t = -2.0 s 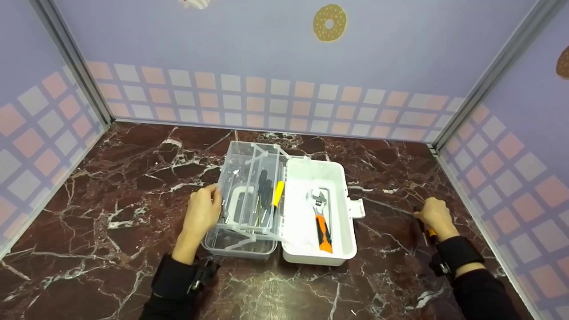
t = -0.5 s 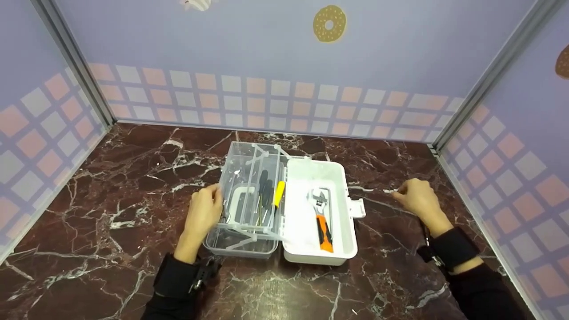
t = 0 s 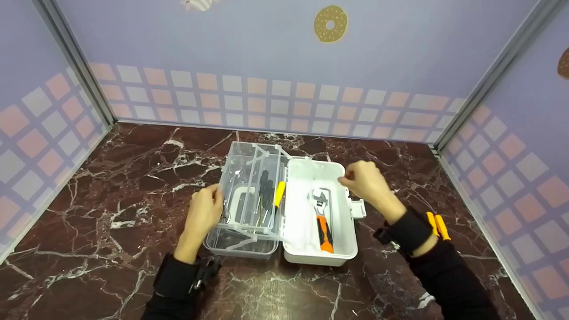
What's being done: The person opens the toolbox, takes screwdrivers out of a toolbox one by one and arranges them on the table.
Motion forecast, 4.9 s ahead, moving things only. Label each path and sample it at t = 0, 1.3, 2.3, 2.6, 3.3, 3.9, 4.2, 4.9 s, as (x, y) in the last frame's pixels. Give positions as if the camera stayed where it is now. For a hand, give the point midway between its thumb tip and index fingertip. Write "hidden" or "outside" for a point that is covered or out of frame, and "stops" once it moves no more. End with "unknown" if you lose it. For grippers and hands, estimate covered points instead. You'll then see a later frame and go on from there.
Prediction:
yellow-handled screwdriver: (277, 202) (278, 201) (293, 201) (299, 191) (362, 187) (404, 208) (411, 215) (413, 222)
right hand: (338, 178) (277, 193) (287, 192) (293, 185) (354, 179) (398, 196) (405, 200) (408, 212)

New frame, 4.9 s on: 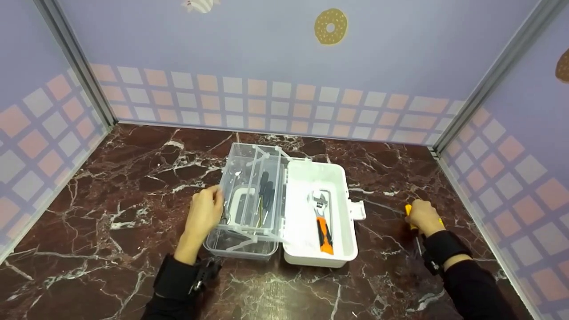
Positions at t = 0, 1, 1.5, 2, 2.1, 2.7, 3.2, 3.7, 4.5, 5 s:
left hand: (219, 191) (218, 192) (219, 189) (219, 192) (219, 191) (225, 184) (240, 175) (228, 183) (218, 186) (218, 187)
right hand: (407, 214) (397, 204) (354, 223) (343, 231) (343, 232) (346, 234) (350, 236) (347, 235) (344, 236) (347, 220)

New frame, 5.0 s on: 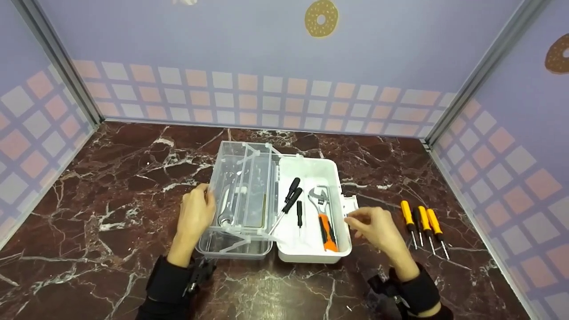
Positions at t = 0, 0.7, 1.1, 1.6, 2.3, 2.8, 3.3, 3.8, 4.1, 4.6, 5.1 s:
long black screwdriver: (286, 209) (286, 209) (286, 209) (285, 208) (293, 196) (320, 169) (369, 178) (388, 201) (396, 212) (398, 218) (398, 219)
right hand: (341, 215) (300, 191) (292, 189) (288, 189) (292, 182) (316, 154) (363, 162) (383, 185) (389, 194) (391, 199) (391, 199)

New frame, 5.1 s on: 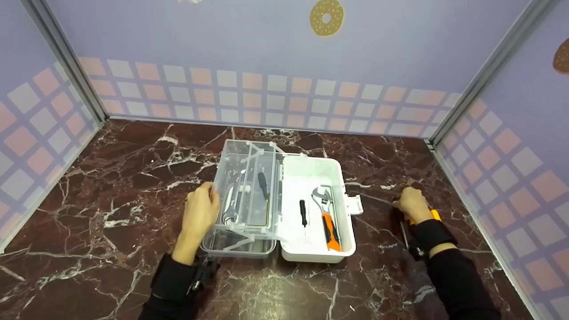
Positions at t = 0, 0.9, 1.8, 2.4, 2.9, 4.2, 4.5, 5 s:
small black screwdriver: (303, 216) (303, 216) (303, 217) (302, 219) (300, 212) (385, 199) (389, 209) (389, 218)
right hand: (395, 199) (351, 182) (302, 201) (297, 203) (296, 201) (377, 181) (383, 193) (384, 202)

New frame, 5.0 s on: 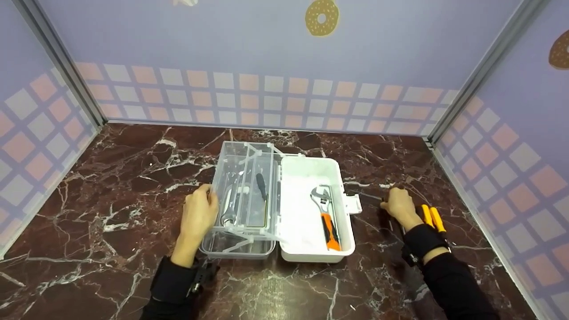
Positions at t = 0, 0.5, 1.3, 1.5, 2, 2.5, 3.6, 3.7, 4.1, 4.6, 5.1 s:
black screwdriver with contoured handle: (263, 194) (263, 194) (263, 194) (263, 194) (263, 194) (263, 194) (270, 188) (270, 188) (269, 187) (274, 188) (285, 198)
right hand: (383, 201) (383, 200) (359, 180) (338, 177) (288, 191) (273, 211) (286, 203) (285, 201) (274, 190) (276, 191) (281, 195)

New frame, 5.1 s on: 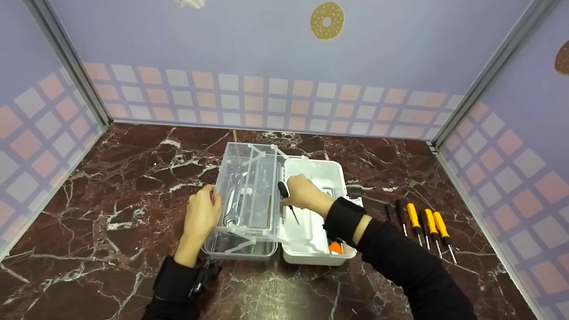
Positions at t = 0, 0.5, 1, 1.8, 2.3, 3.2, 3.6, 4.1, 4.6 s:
black screwdriver with contoured handle: (288, 200) (290, 200) (303, 186) (370, 194) (380, 211) (379, 221) (378, 213) stops
right hand: (284, 196) (281, 187) (295, 173) (362, 181) (374, 197) (374, 201) (373, 196) (351, 217) (342, 225)

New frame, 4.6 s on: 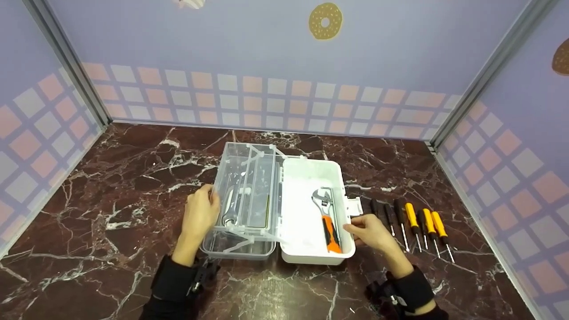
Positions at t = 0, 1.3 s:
left hand: (213, 187) (207, 233)

